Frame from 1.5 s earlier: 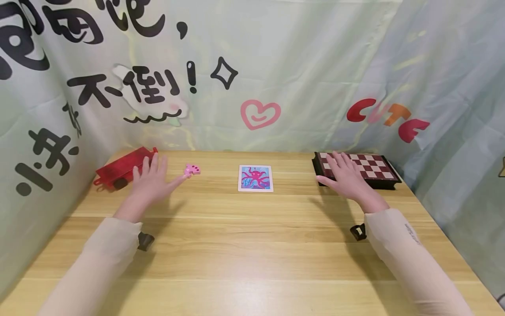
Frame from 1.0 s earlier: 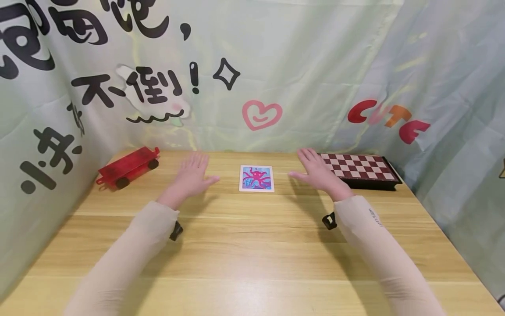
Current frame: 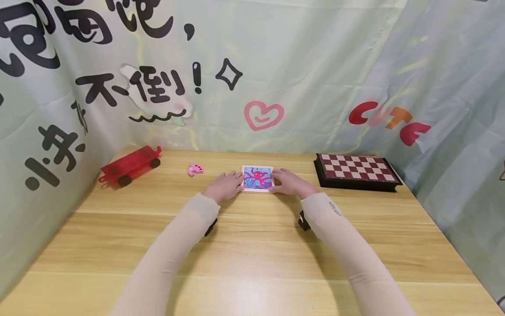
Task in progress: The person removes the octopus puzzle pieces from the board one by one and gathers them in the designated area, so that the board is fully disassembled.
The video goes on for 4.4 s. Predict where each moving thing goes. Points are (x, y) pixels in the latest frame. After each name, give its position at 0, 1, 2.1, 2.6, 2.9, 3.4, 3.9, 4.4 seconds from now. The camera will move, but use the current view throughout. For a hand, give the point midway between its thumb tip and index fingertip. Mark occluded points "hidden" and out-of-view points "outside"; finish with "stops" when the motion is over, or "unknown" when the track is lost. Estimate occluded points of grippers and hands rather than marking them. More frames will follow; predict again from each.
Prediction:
wooden octopus puzzle board: (257, 179) (249, 201) (245, 221) stops
blue corner puzzle piece: (249, 171) (249, 171) (249, 171) (249, 171) (234, 210) stops
left hand: (249, 182) (238, 210) (235, 223) (234, 223) unknown
right hand: (274, 182) (267, 208) (263, 229) (241, 211) stops

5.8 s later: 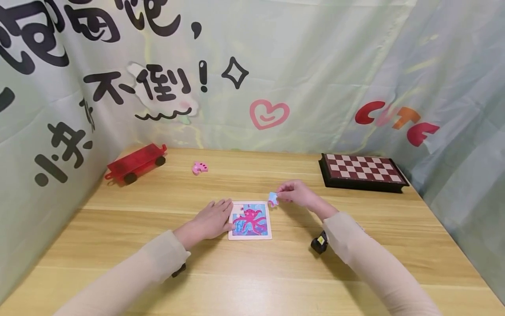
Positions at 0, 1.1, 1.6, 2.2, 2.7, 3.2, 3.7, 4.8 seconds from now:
blue corner puzzle piece: (273, 199) (292, 204) stops
blue edge puzzle piece with pink tips: (250, 207) (250, 207) (250, 207) (248, 207) (248, 208) (249, 207) (253, 204) (304, 197)
right hand: (281, 196) (298, 199) (279, 194) (252, 207) (248, 212) (249, 212) (252, 204) (312, 194)

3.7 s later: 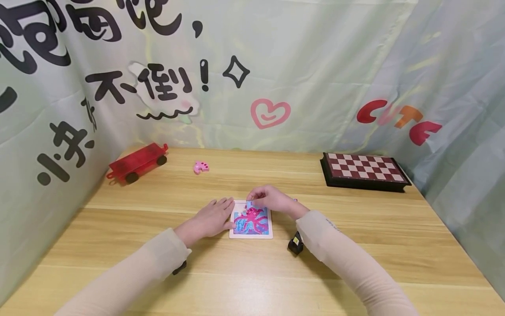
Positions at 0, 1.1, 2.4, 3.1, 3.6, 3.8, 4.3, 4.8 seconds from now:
blue edge puzzle piece with pink tips: (254, 204) (305, 196) (327, 204) stops
right hand: (254, 204) (314, 193) (331, 194) (275, 202) (262, 215) (262, 215) (263, 215) (263, 208)

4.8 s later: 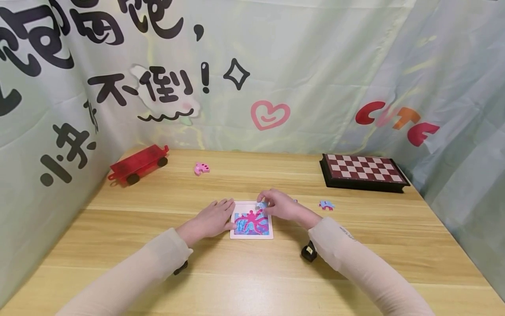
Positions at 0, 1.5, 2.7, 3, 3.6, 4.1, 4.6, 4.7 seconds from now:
light blue corner puzzle piece: (261, 207) (366, 207) stops
right hand: (264, 209) (374, 203) (343, 183) (306, 184) (255, 212) (247, 219) stops

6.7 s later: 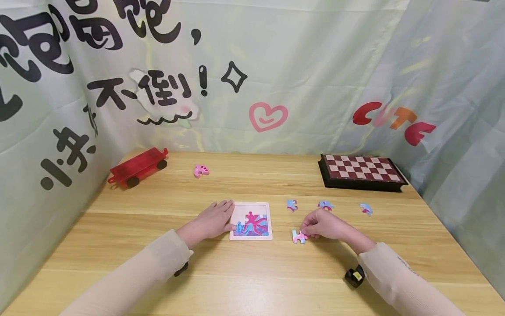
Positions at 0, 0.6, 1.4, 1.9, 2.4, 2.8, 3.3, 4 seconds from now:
pink octopus face puzzle piece: (252, 219) (252, 219) (252, 219) (251, 219) (251, 219) (251, 218) (252, 218) (261, 212)
right hand: (307, 233) (306, 231) (264, 219) (255, 220) (255, 220) (256, 217) (257, 214) (267, 207)

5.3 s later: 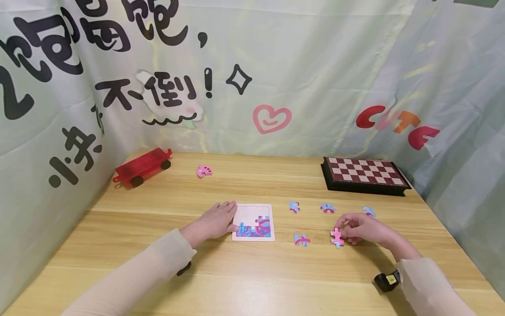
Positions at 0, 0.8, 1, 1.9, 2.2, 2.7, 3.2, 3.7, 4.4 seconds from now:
right hand: (343, 232) (343, 231) (336, 224) (274, 218) (267, 220) stops

